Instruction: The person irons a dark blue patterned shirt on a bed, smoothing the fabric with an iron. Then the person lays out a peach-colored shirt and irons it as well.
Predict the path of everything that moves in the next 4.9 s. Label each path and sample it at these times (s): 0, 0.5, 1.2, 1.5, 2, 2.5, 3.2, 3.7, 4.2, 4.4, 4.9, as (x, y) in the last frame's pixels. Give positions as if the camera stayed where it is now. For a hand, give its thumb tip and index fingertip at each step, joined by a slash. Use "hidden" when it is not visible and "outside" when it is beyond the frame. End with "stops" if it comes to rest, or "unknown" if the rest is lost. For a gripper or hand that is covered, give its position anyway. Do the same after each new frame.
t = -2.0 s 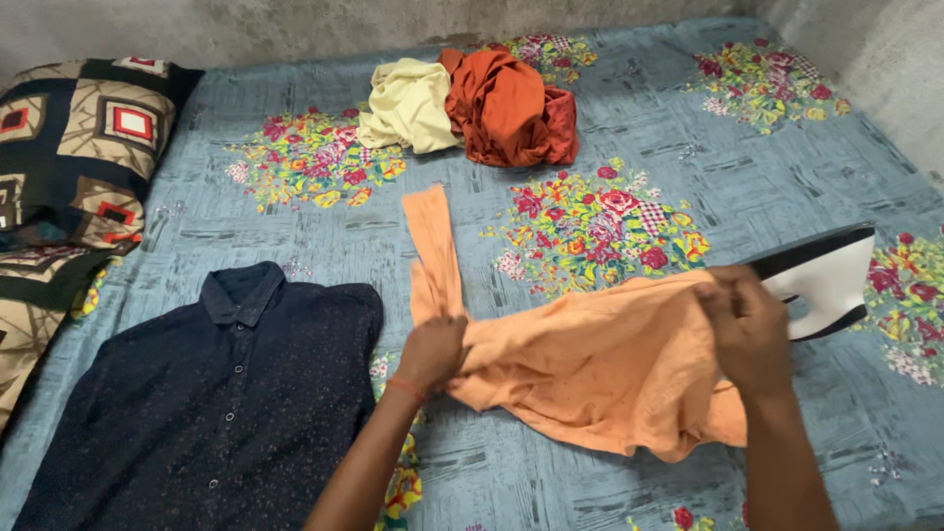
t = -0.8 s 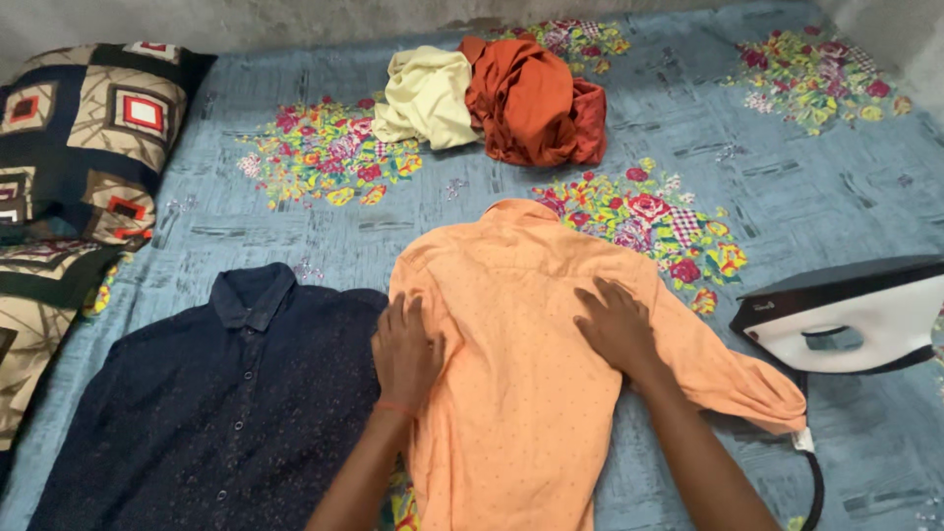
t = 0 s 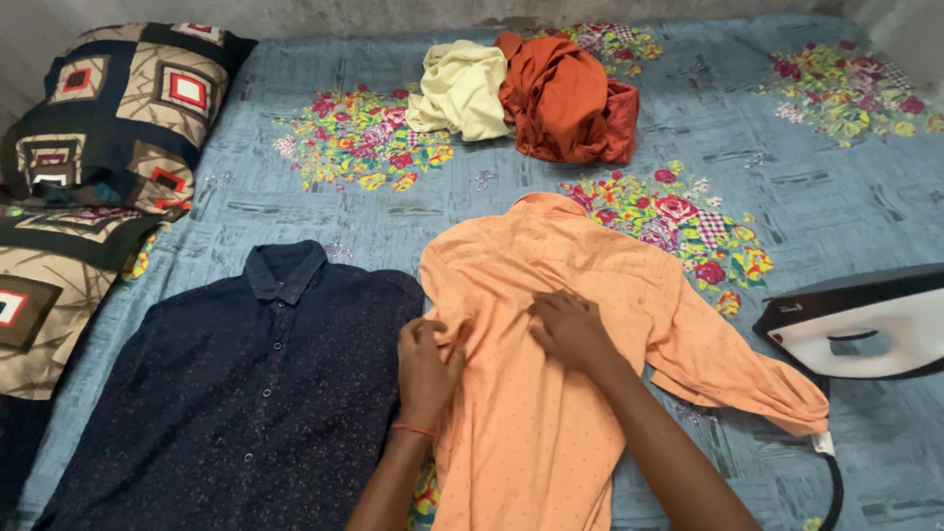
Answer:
peach long-sleeved shirt: (538, 376) (533, 360) (546, 350) (559, 339) (559, 339) (559, 339) (559, 339) (559, 339) (559, 339) (559, 339) (557, 353)
dark blue patterned shirt: (251, 406) (251, 406) (251, 406) (251, 406) (262, 427) (258, 430) (272, 410) (272, 401) (260, 405) stops
left hand: (461, 348)/(442, 330) (430, 339)/(418, 328) (333, 361)/(316, 343) (146, 464)/(93, 475) (65, 529)/outside (85, 487)/(44, 498) (150, 335)/(129, 349) (181, 321)/(157, 313) (235, 325)/(195, 300) (314, 311)/(306, 305) (479, 341)/(475, 332)
right hand: (531, 331)/(530, 311) (530, 276)/(528, 272) (471, 261)/(468, 232) (375, 524)/(380, 485) outside (374, 486)/(368, 446) (397, 354)/(409, 312) (386, 348)/(389, 308) (372, 350)/(374, 310) (435, 336)/(438, 313) (487, 312)/(475, 304)

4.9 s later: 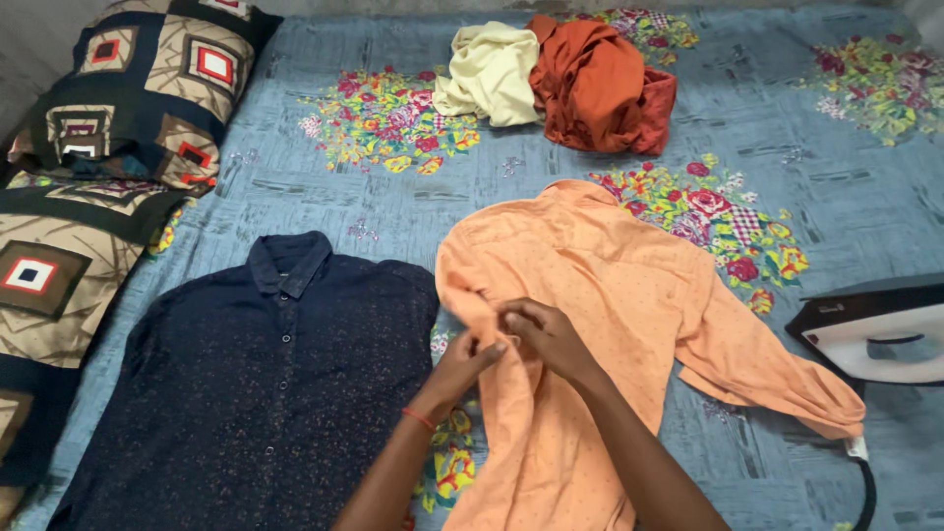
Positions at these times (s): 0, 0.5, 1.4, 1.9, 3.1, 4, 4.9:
peach long-sleeved shirt: (583, 361) (567, 351) (573, 347) (569, 342) (588, 325) (550, 356) (552, 363)
left hand: (504, 345)/(499, 335) (431, 358)/(423, 345) (147, 214)/(154, 228) (219, 341)/(210, 321) (162, 288)/(107, 273) (252, 256)/(237, 258) (536, 200)/(533, 198)
right hand: (515, 316)/(502, 307) (484, 281)/(482, 249) (492, 268)/(502, 229) (496, 215)/(485, 200) (460, 214)/(469, 185) (617, 232)/(629, 255) (592, 222)/(603, 212)

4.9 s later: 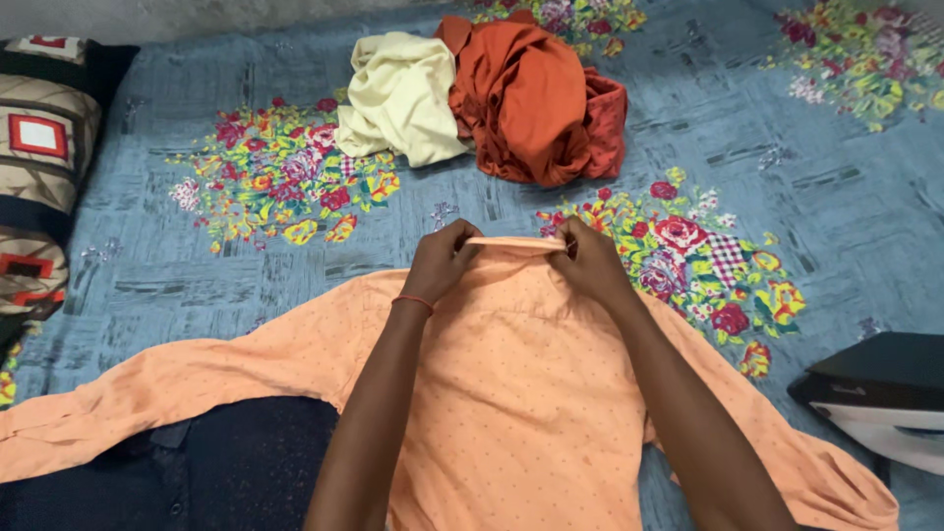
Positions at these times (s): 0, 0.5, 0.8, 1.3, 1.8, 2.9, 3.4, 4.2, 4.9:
peach long-sleeved shirt: (524, 428) (521, 432) (523, 433) (517, 434) (521, 434) (528, 435) (523, 471) (536, 451) (496, 385)
left hand: (479, 242)/(475, 239) (472, 230)/(478, 238) (499, 252)/(487, 263) (485, 240)/(474, 264) (487, 239)/(486, 258) (584, 326)/(577, 284) (683, 273)/(670, 274) (645, 258)/(638, 232) (587, 202)/(570, 204)
right hand: (549, 258)/(560, 245) (543, 221)/(536, 240) (544, 209)/(536, 221) (553, 258)/(551, 257) (557, 251)/(557, 254) (678, 340)/(709, 315) (716, 334)/(732, 319) outside outside

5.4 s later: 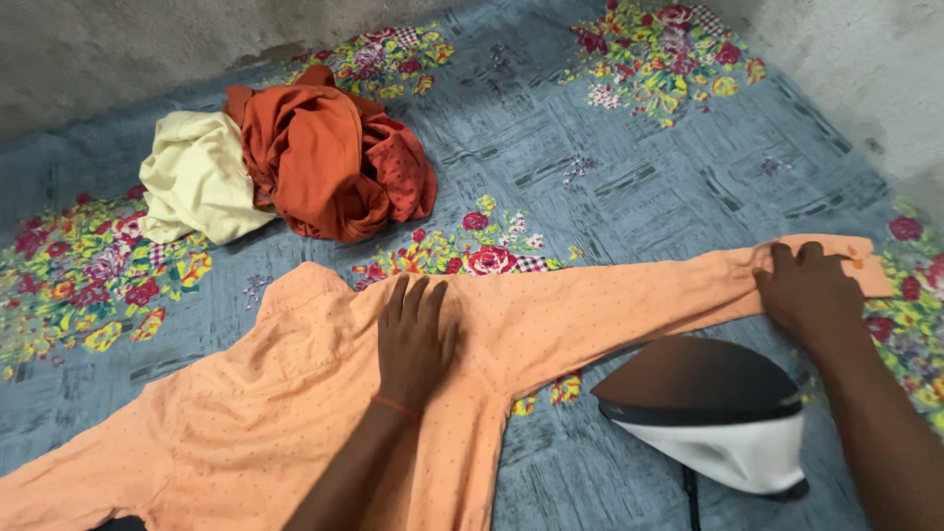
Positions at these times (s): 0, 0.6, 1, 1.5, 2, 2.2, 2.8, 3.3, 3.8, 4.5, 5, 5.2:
peach long-sleeved shirt: (317, 472) (378, 467) (405, 464) (398, 445) (388, 462) (388, 461) (403, 488) (422, 478) (398, 479) stops
left hand: (454, 322)/(440, 286) (237, 370)/(224, 349) (276, 352)/(270, 344) (277, 384)/(278, 361) outside outside outside outside outside (315, 454)/(281, 417) (322, 349)/(295, 315) (258, 365)/(220, 336)
right hand: (762, 271)/(779, 261) (613, 389)/(619, 358) (407, 303)/(412, 273) (412, 351)/(407, 313) outside/(504, 514) outside outside outside outside (362, 464)/(364, 412) (333, 350)/(330, 302) (372, 348)/(369, 301)

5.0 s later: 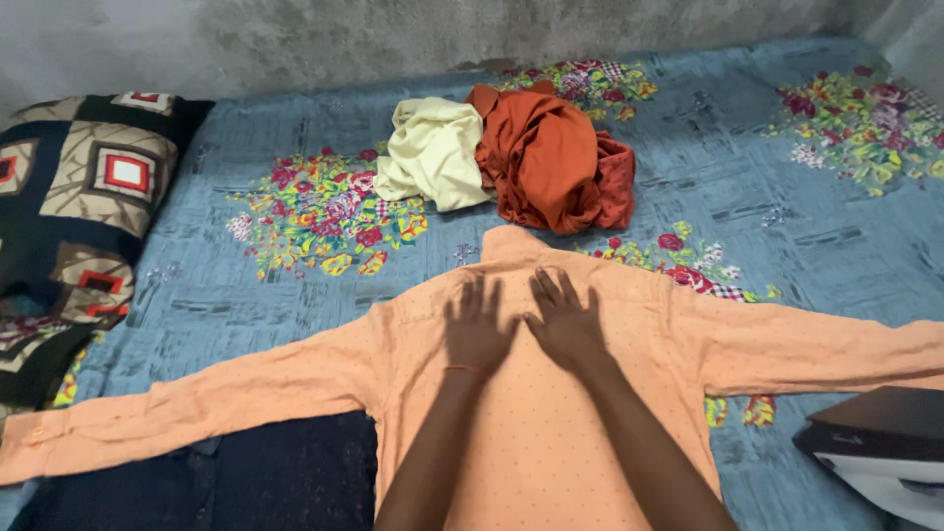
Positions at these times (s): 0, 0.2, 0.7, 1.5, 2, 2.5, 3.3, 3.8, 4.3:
white and black iron: (881, 450) (881, 450) (881, 450) (881, 450) (881, 450) (881, 450) (881, 450) outside (635, 385)
left hand: (516, 318)/(499, 281) (455, 316)/(426, 282) (516, 367)/(506, 324) outside outside outside outside outside (620, 377)/(606, 366)
right hand: (526, 321)/(532, 279) (557, 330)/(561, 287) (534, 367)/(544, 324) outside outside outside outside outside (645, 372)/(645, 303)

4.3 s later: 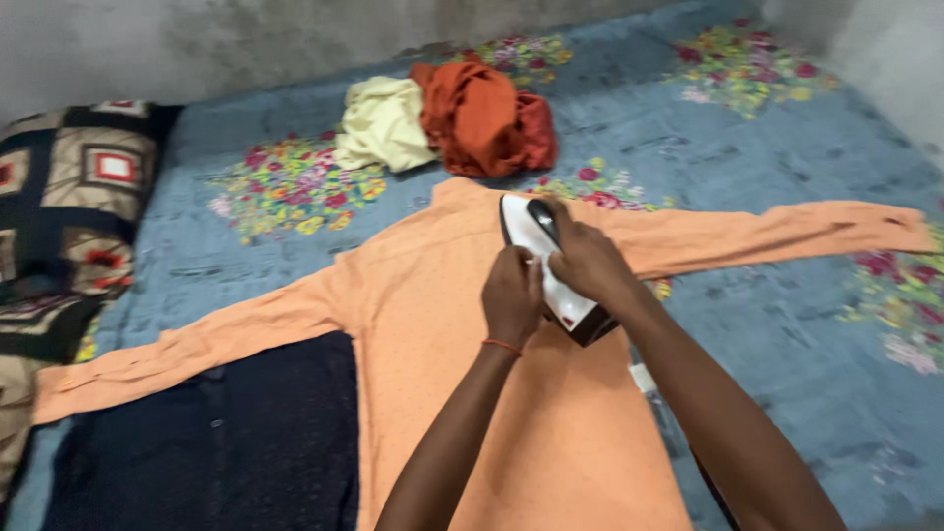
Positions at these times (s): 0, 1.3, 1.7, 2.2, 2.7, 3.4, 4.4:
white and black iron: (553, 268) (550, 263) (546, 249) (463, 272) (453, 287) (430, 286) (426, 316)
left hand: (539, 261)/(529, 257) (457, 263)/(440, 232) (456, 263)/(439, 231) (402, 272)/(387, 249) (368, 281)/(369, 260) (366, 280)/(372, 259) (352, 318)/(360, 293)
right hand: (557, 254)/(551, 200) (550, 247)/(534, 204) (550, 235)/(533, 192) (464, 254)/(434, 220) (453, 270)/(418, 238) (430, 272)/(397, 236) (426, 303)/(379, 273)

